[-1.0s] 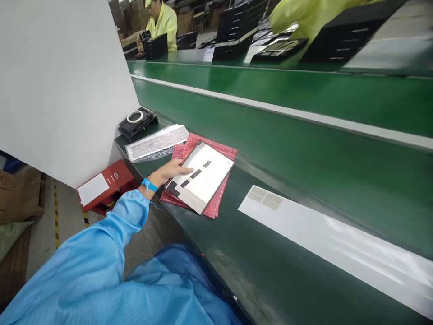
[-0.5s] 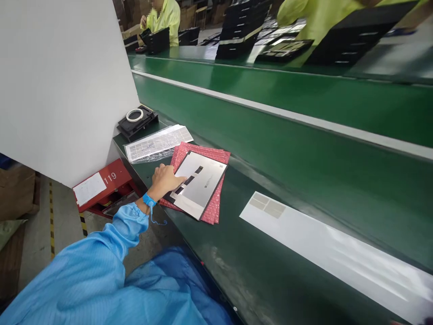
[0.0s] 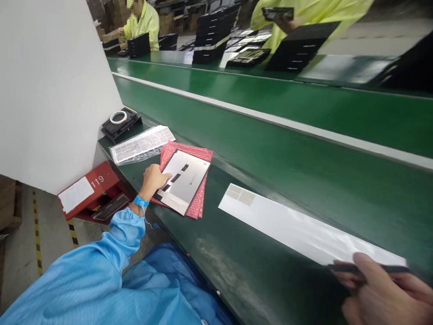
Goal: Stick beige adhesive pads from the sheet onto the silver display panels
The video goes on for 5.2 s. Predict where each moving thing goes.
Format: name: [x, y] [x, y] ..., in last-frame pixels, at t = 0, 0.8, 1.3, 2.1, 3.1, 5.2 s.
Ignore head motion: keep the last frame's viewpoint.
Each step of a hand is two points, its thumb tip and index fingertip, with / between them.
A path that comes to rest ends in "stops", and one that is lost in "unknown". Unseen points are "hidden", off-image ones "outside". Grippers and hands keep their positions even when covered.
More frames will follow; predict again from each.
silver display panel on red bubble sleeve: [183, 181] [171, 173] stops
black tweezers: [365, 268] [344, 253] [336, 247] [330, 244] [402, 274] outside
beige adhesive pad: hidden [278, 235] [278, 235] [278, 235] [345, 262] [419, 292]
left hand: [170, 175]/[162, 174] [267, 249]/[275, 232] [268, 251]/[278, 233] [267, 251]/[279, 234] [250, 214]/[261, 210] [268, 254]/[270, 252]
right hand: [342, 249]/[361, 267] [341, 243]/[352, 255] [330, 238]/[337, 247] [322, 232]/[331, 243] outside/[408, 274] outside

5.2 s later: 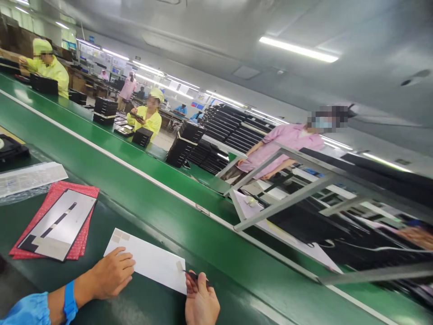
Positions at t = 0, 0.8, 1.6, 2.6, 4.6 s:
left hand: [132, 278]/[133, 275] [133, 284]/[133, 278] [131, 268]/[136, 265] [131, 274]/[134, 269] outside

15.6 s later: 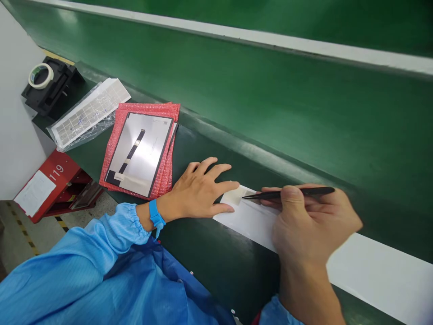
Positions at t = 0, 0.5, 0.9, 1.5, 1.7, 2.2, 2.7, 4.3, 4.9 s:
black tweezers: [288, 194] [287, 194] [286, 192] [278, 192] [279, 192] [344, 210] outside [430, 250] outside
beige adhesive pad: [233, 200] [233, 200] [233, 200] [233, 200] [231, 199] [273, 208] [379, 239] [341, 226] [339, 229]
right hand: [283, 183]/[290, 191] [285, 185]/[292, 191] [281, 183]/[290, 190] [270, 179]/[280, 187] [274, 181]/[279, 189] [350, 199]/[345, 205] outside outside/[430, 236] outside/[432, 242]

